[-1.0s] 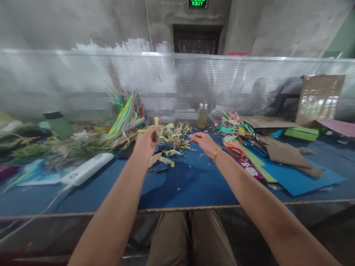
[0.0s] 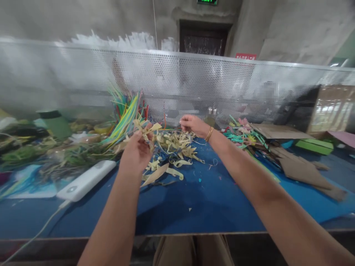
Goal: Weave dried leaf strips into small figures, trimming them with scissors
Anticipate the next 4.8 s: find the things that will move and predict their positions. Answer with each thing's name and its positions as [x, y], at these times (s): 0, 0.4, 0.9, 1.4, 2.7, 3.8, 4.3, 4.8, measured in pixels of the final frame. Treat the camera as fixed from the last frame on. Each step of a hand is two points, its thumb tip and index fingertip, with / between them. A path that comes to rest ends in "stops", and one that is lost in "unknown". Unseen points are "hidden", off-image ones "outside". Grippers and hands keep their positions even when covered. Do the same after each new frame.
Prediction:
woven dried leaf figure: [145, 134] [163, 150] [147, 148] [180, 177] [178, 178] [171, 175] [154, 162] [179, 197]
thin blue string: [176, 129] [194, 142] [216, 153] hidden hidden [217, 162] [218, 143] [195, 114]
curled dried leaf strip: [187, 151] [199, 158] [209, 170] [213, 176] stops
flat dried leaf scrap: hidden [213, 167] [220, 161] [227, 166] [227, 166] [225, 174] [225, 169] [198, 134]
left hand: [143, 132]/[143, 132] [169, 150]/[166, 150] [148, 149]/[147, 149] [182, 181]/[178, 177] [181, 180]/[178, 178] [170, 172]/[168, 170] [156, 159]/[155, 160] [182, 200]/[182, 195]
right hand: [178, 124]/[179, 127] [198, 140]/[198, 140] [221, 150]/[219, 150] [181, 171]/[179, 166] [186, 166]/[184, 164] [232, 153]/[237, 160] [216, 131]/[218, 135] [187, 108]/[189, 113]

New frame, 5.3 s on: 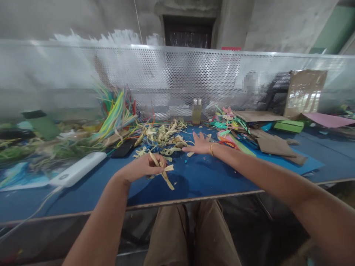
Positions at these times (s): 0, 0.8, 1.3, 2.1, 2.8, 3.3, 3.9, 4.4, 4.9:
woven dried leaf figure: [163, 171] [160, 164] [169, 155] [174, 147] [178, 140] [177, 139] [185, 149] [185, 141] [177, 139]
thin blue string: hidden hidden hidden [188, 134] [188, 134] [187, 135] [184, 143] stops
curled dried leaf strip: [191, 154] [197, 145] [200, 140] [200, 140] [200, 140] hidden hidden hidden hidden
left hand: [165, 171]/[165, 170] [161, 164]/[161, 163] [170, 154]/[167, 155] unknown
right hand: [182, 149]/[192, 132] [169, 140]/[164, 137] [174, 156]/[172, 157] [198, 131]/[196, 133] [194, 134]/[195, 136] [195, 140]/[193, 140] [186, 141]/[187, 143] [189, 144]/[188, 144] [187, 142]/[187, 143]

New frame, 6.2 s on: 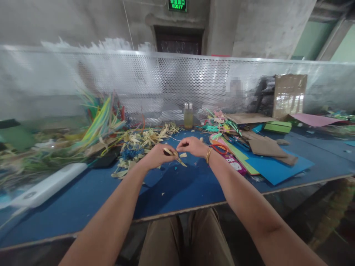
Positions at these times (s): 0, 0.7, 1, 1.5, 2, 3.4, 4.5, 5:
woven dried leaf figure: [176, 156] [175, 146] [179, 150] [181, 154] [167, 143] [176, 153] stops
thin blue string: hidden hidden hidden hidden [172, 142] [174, 145] stops
left hand: [178, 157]/[177, 156] [176, 144]/[173, 147] [178, 150]/[176, 151] [181, 155]/[181, 154] [169, 143]/[170, 141] [171, 147]/[172, 149] [174, 148]/[174, 148] [175, 147]/[174, 148]
right hand: [177, 149]/[178, 150] [179, 147]/[179, 147] [180, 151]/[180, 149] [180, 150]/[178, 149] [174, 142]/[172, 145] [180, 151]/[173, 150] [175, 151]/[176, 154] [176, 148]/[177, 151]

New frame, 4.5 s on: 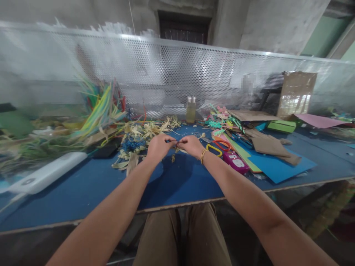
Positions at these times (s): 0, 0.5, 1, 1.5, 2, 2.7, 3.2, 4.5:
left hand: [176, 141]/[176, 142] [178, 141]/[176, 142] [177, 141]/[177, 142] [175, 146]/[177, 148] [179, 148]/[178, 151] [178, 146]/[176, 149] [176, 148]/[175, 150] [177, 149]/[178, 148]

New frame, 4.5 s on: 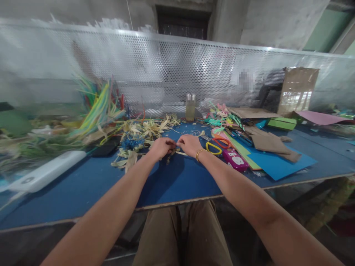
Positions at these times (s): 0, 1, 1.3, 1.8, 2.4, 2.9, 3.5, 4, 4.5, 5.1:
woven dried leaf figure: [172, 151] [174, 151] [174, 151] [175, 152] [179, 153] [175, 151] [176, 155] [184, 153] [185, 151] [186, 154]
thin blue string: [176, 143] [176, 144] [175, 143] [175, 147] [179, 146] [180, 142] [178, 142] hidden hidden [151, 146]
left hand: [176, 147]/[177, 146] [179, 147]/[176, 150] [176, 145]/[174, 147] [170, 150]/[171, 152] [175, 152]/[175, 154] [174, 146]/[173, 148] [174, 150]/[174, 152] [179, 154]/[181, 154] [184, 157]/[186, 158] [181, 157]/[184, 156]
right hand: [178, 144]/[178, 145] [178, 143]/[178, 145] [178, 143]/[179, 145] [181, 145]/[181, 146] [183, 146]/[182, 148] [186, 141]/[185, 143] [180, 142]/[179, 141] [179, 139]/[179, 137] [175, 145]/[175, 144] [154, 148]/[154, 146]

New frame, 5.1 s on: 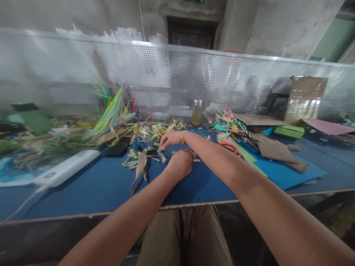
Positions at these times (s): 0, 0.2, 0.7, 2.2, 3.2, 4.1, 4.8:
woven dried leaf figure: [193, 158] [193, 160] [185, 158] [184, 154] [184, 153] [184, 153] [182, 151]
thin blue string: [160, 149] [183, 132] [196, 133] [182, 149] [173, 153] [171, 152] [169, 149]
left hand: [188, 161]/[191, 160] [188, 158]/[189, 161] [189, 151]/[185, 153] [188, 153]/[183, 151] [182, 150]/[185, 147] [181, 150]/[184, 145] [179, 147]/[178, 142]
right hand: [163, 151]/[163, 149] [185, 123]/[185, 124] [201, 131]/[199, 129] [188, 153]/[188, 153] [186, 151]/[183, 151] [185, 150]/[184, 146] [189, 146]/[189, 147]

